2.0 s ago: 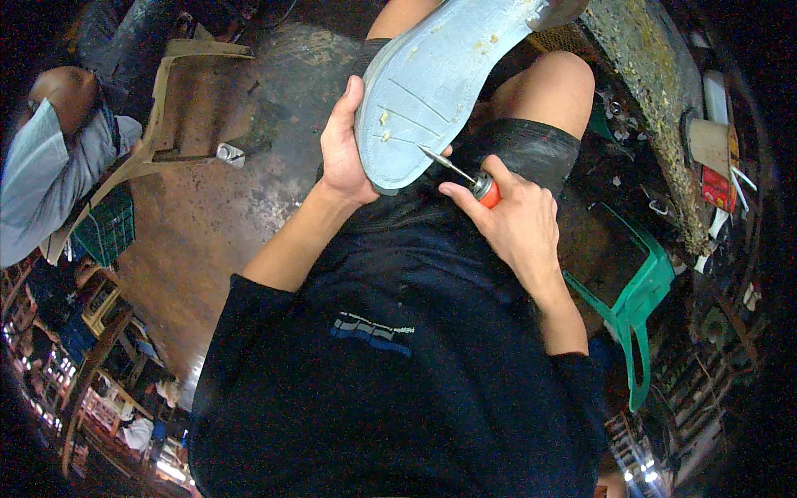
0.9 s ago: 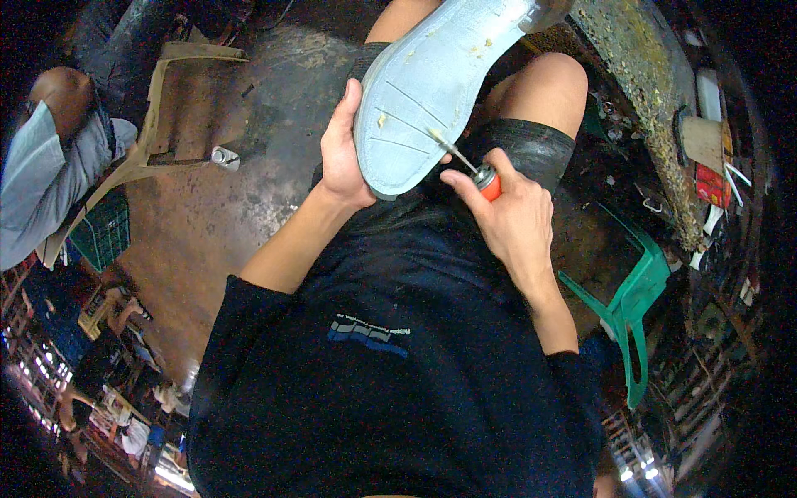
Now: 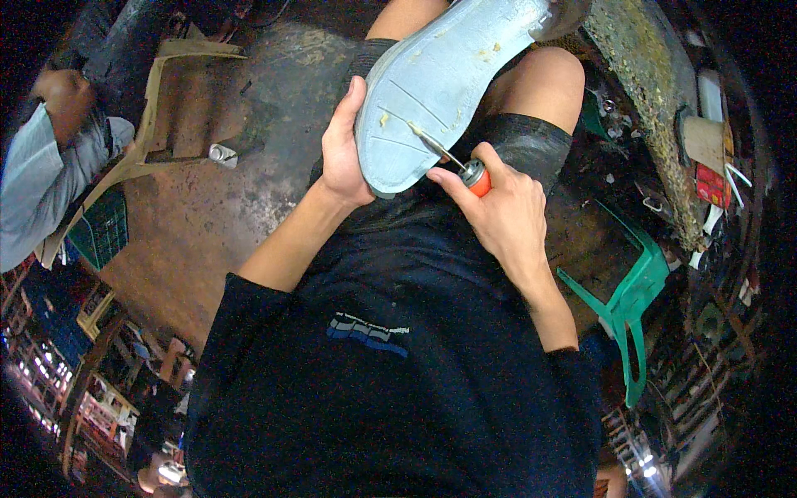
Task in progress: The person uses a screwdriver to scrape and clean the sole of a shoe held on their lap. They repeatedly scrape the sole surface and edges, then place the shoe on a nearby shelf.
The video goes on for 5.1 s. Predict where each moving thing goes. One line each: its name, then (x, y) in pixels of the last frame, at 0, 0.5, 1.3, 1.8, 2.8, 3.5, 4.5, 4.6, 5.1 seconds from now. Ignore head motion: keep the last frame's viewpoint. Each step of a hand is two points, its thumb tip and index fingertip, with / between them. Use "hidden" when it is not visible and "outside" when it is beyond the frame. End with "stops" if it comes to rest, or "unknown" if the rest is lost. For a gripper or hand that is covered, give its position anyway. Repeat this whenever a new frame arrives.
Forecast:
shoe with light blue sole: (448, 72) (458, 80) (431, 68) (421, 67) (427, 65) (444, 75) (429, 108) (429, 112) (434, 107)
orange-handled screwdriver: (471, 173) (466, 170) (462, 176) (473, 178) (490, 175) (472, 164) (483, 183) stops
left hand: (348, 76)/(418, 71) (357, 77)/(427, 76) (341, 81)/(423, 74) (335, 83)/(413, 71) (330, 84)/(418, 77) (349, 88)/(424, 82) (374, 137)/(386, 115) (381, 141)/(382, 116) (393, 156)/(402, 129)
right hand: (431, 174)/(480, 173) (427, 170)/(470, 162) (418, 181)/(467, 172) (435, 174)/(480, 172) (452, 169)/(495, 172) (427, 163)/(475, 162) (442, 186)/(492, 185) (442, 186)/(491, 184) (448, 191)/(494, 183)

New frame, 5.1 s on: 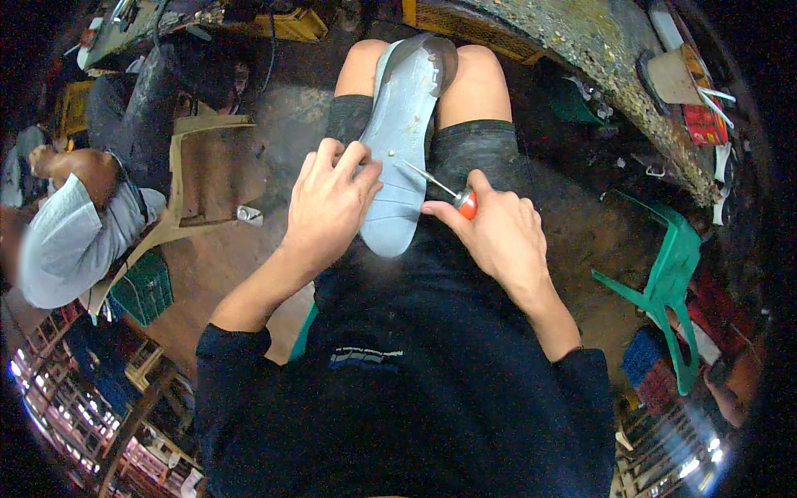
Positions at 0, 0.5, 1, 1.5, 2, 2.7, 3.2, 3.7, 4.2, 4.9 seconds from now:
shoe with light blue sole: (402, 139) (395, 138) (395, 138) (389, 139) (361, 155) (315, 140) (315, 141) (317, 141) (323, 142) (327, 138)
orange-handled screwdriver: (461, 200) (470, 194) (459, 192) (459, 192) (480, 198) (431, 181) (432, 186) (435, 180) (426, 185) (412, 184)
left hand: (376, 191)/(377, 166) (385, 168)/(379, 156) (590, 95)/(563, 98) (422, 29)/outside (316, 92)/(396, 99) (220, 136)/(314, 95) (221, 137)/(319, 96) (224, 139)/(323, 95) (225, 143)/(322, 94) (227, 142)/(328, 90)
right hand: (426, 211)/(476, 194) (434, 195)/(473, 188) (430, 196)/(466, 189) (431, 193)/(468, 189) (448, 199)/(478, 196) (392, 188)/(429, 160) (391, 193)/(431, 169) (395, 185)/(440, 160) (389, 194)/(442, 178) (376, 199)/(427, 178)

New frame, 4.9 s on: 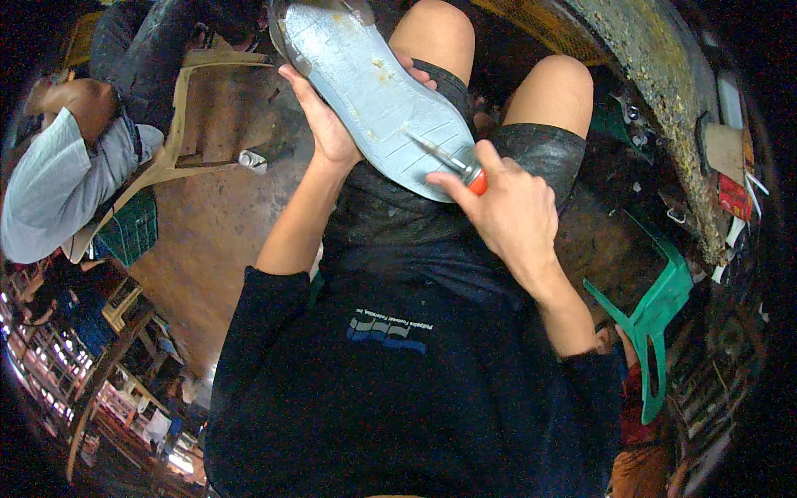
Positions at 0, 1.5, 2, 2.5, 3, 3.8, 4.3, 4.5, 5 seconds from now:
shoe with light blue sole: (370, 97) (370, 99) (371, 98) (377, 65) (364, 58) (379, 92) (381, 94) (381, 94) (389, 101)
orange-handled screwdriver: (468, 173) (468, 142) (475, 143) (509, 88) (477, 111) (453, 165) (461, 151) (466, 148) (469, 158)
left hand: (262, 82)/(396, 47) (271, 83)/(397, 47) (271, 94)/(392, 48) (257, 74)/(391, 3) (254, 74)/(384, 9) (278, 100)/(395, 50) (285, 96)/(398, 50) (283, 100)/(397, 50) (300, 85)/(337, 57)
right hand: (428, 181)/(482, 169) (425, 147)/(485, 139) (437, 145)/(492, 143) (463, 104)/(519, 78) (427, 117)/(487, 114) (417, 161)/(467, 161) (423, 150)/(470, 139) (427, 145)/(473, 136) (431, 158)/(480, 150)

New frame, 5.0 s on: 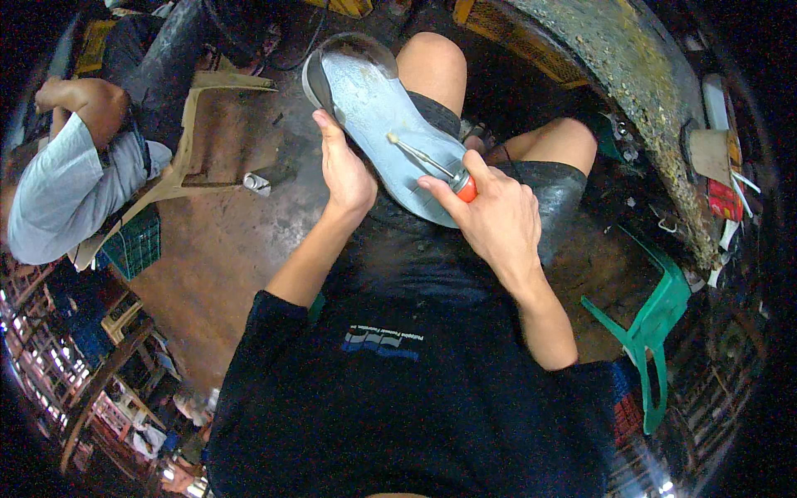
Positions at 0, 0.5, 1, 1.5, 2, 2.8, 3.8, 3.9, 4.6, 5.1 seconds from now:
shoe with light blue sole: (384, 131) (416, 135) (416, 135) (416, 135) (416, 135) (375, 140) (380, 141) (379, 142) (385, 141) (385, 137)
orange-handled screwdriver: (458, 182) (462, 188) (456, 187) (450, 187) (452, 186) (457, 186) (456, 180) (456, 180) (436, 191) (433, 171)
left hand: (304, 114)/(338, 87) (391, 149)/(391, 124) (366, 96)/(360, 89) outside (609, 177)/(637, 156) (262, 129)/(366, 81) (269, 137)/(365, 81) (271, 136)/(369, 81) (270, 139)/(362, 83) (279, 140)/(372, 89)
right hand: (423, 183)/(470, 174) (428, 192)/(478, 186) (426, 193)/(466, 178) (414, 191)/(456, 174) (437, 177)/(464, 144) (420, 188)/(464, 178) (418, 185)/(461, 175) (418, 186)/(461, 176) (395, 197)/(444, 176) (390, 176)/(440, 161)

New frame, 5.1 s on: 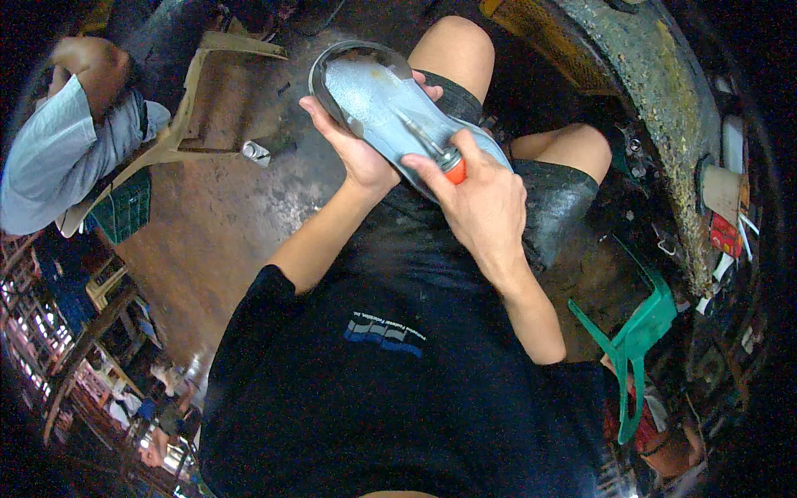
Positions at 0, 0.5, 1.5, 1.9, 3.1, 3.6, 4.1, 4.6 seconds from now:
shoe with light blue sole: (398, 118) (401, 113) (414, 120) (414, 128) (417, 128) (411, 121) (411, 120) (421, 119)
orange-handled screwdriver: (448, 162) (435, 147) (435, 151) (433, 180) (420, 168) (407, 159) (405, 139) (426, 139)
right hand: (403, 162)/(456, 152) (394, 146)/(450, 144) (394, 147)/(449, 149) (397, 178)/(446, 170) (381, 171)/(435, 158) (371, 162)/(424, 151) (363, 140)/(422, 136) (388, 132)/(442, 128)

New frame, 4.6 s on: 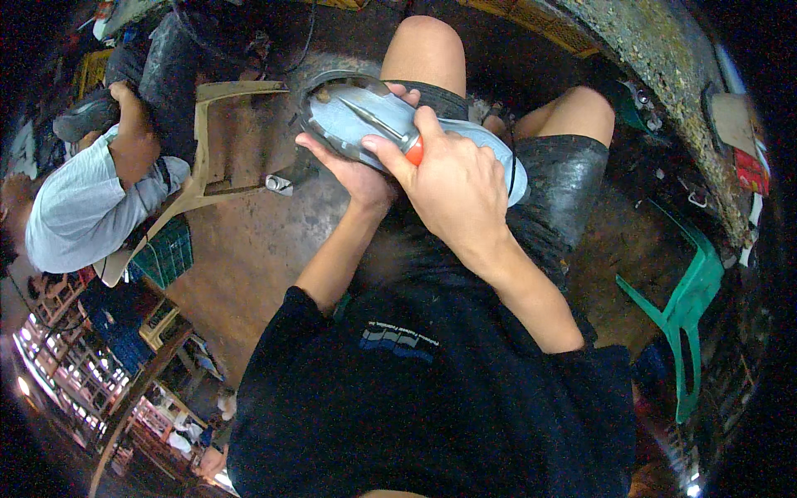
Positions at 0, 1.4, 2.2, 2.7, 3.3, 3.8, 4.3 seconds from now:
orange-handled screwdriver: (408, 144) (437, 155) (451, 185) (470, 198) (499, 227) (508, 238) (577, 178)
left hand: (282, 147)/(370, 81) (292, 138)/(377, 77) (299, 125)/(280, 105) (420, 169)/(439, 133) (453, 179)/(477, 147) (457, 178)/(447, 162) (428, 158)/(418, 138)
right hand: (367, 146)/(425, 129) (403, 148)/(456, 143) (424, 174)/(470, 160) (445, 187)/(487, 170) (526, 250)/(499, 168) (534, 249)/(502, 174) (572, 210)/(565, 121)

